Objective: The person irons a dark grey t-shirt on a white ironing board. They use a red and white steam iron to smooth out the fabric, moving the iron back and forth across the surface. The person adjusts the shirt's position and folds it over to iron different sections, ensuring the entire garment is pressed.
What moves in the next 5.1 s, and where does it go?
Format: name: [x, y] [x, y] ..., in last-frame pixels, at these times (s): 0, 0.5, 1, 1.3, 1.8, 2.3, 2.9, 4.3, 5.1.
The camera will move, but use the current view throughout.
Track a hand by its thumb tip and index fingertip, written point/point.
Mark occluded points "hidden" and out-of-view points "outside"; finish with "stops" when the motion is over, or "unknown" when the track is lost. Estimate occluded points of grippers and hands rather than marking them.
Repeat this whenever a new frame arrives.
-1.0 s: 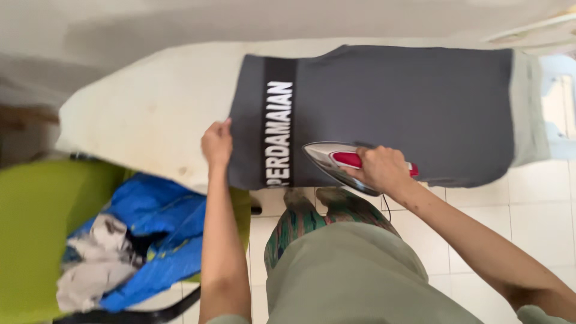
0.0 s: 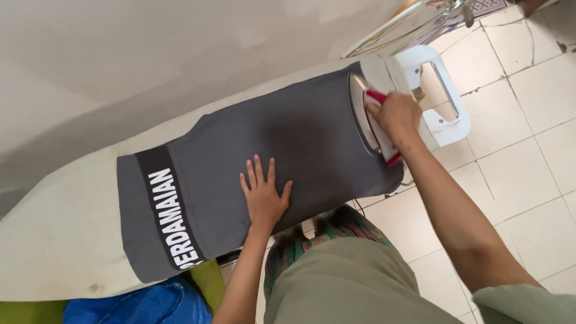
red and white steam iron: [376, 119] [391, 153] [392, 133] [420, 138] [438, 107] [451, 112] [451, 112] [451, 112] [413, 156]
dark grey t-shirt with white lettering: [261, 167] [261, 167] [261, 167] [261, 167] [261, 167] [267, 164] [275, 166] [257, 176] [247, 177]
left hand: [289, 182]/[270, 159] [292, 180]/[273, 157] [293, 180]/[274, 158] [332, 152]/[312, 128] [367, 160]/[358, 134] [190, 171]/[162, 167] [102, 212]/[100, 210] [128, 271]/[142, 280] [254, 185]/[233, 178]
right hand: [365, 105]/[387, 107] [378, 144]/[397, 141] [378, 122]/[397, 119] [405, 126]/[428, 125] [426, 90]/[445, 89] [354, 106]/[379, 93] [422, 94]/[428, 90] [397, 142]/[399, 153] [411, 137]/[420, 150]

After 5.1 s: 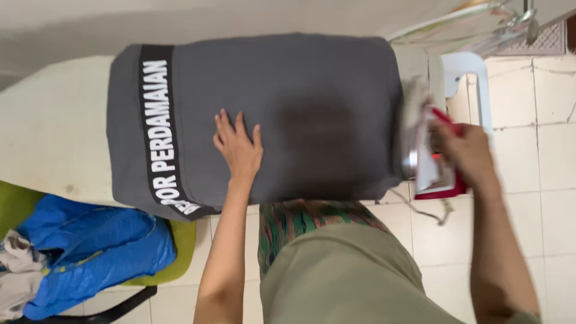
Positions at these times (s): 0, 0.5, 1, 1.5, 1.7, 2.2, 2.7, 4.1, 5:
red and white steam iron: [430, 144] [380, 122] [391, 123] [390, 137] [393, 137] [369, 137] [348, 115] [267, 145] [177, 144]
left hand: [257, 127]/[239, 113] [262, 123]/[244, 108] [262, 124]/[244, 107] [262, 124]/[244, 107] [262, 123]/[245, 106] [262, 123]/[244, 106] [261, 121]/[245, 104] [135, 126]/[110, 113] [113, 141]/[119, 152]
right hand: [435, 125]/[439, 144] [380, 100]/[397, 111] [392, 109]/[411, 124] [389, 122]/[408, 135] [392, 122]/[410, 138] [366, 120]/[384, 132] [342, 97]/[365, 108] [263, 125]/[287, 140] [176, 153]/[205, 143]

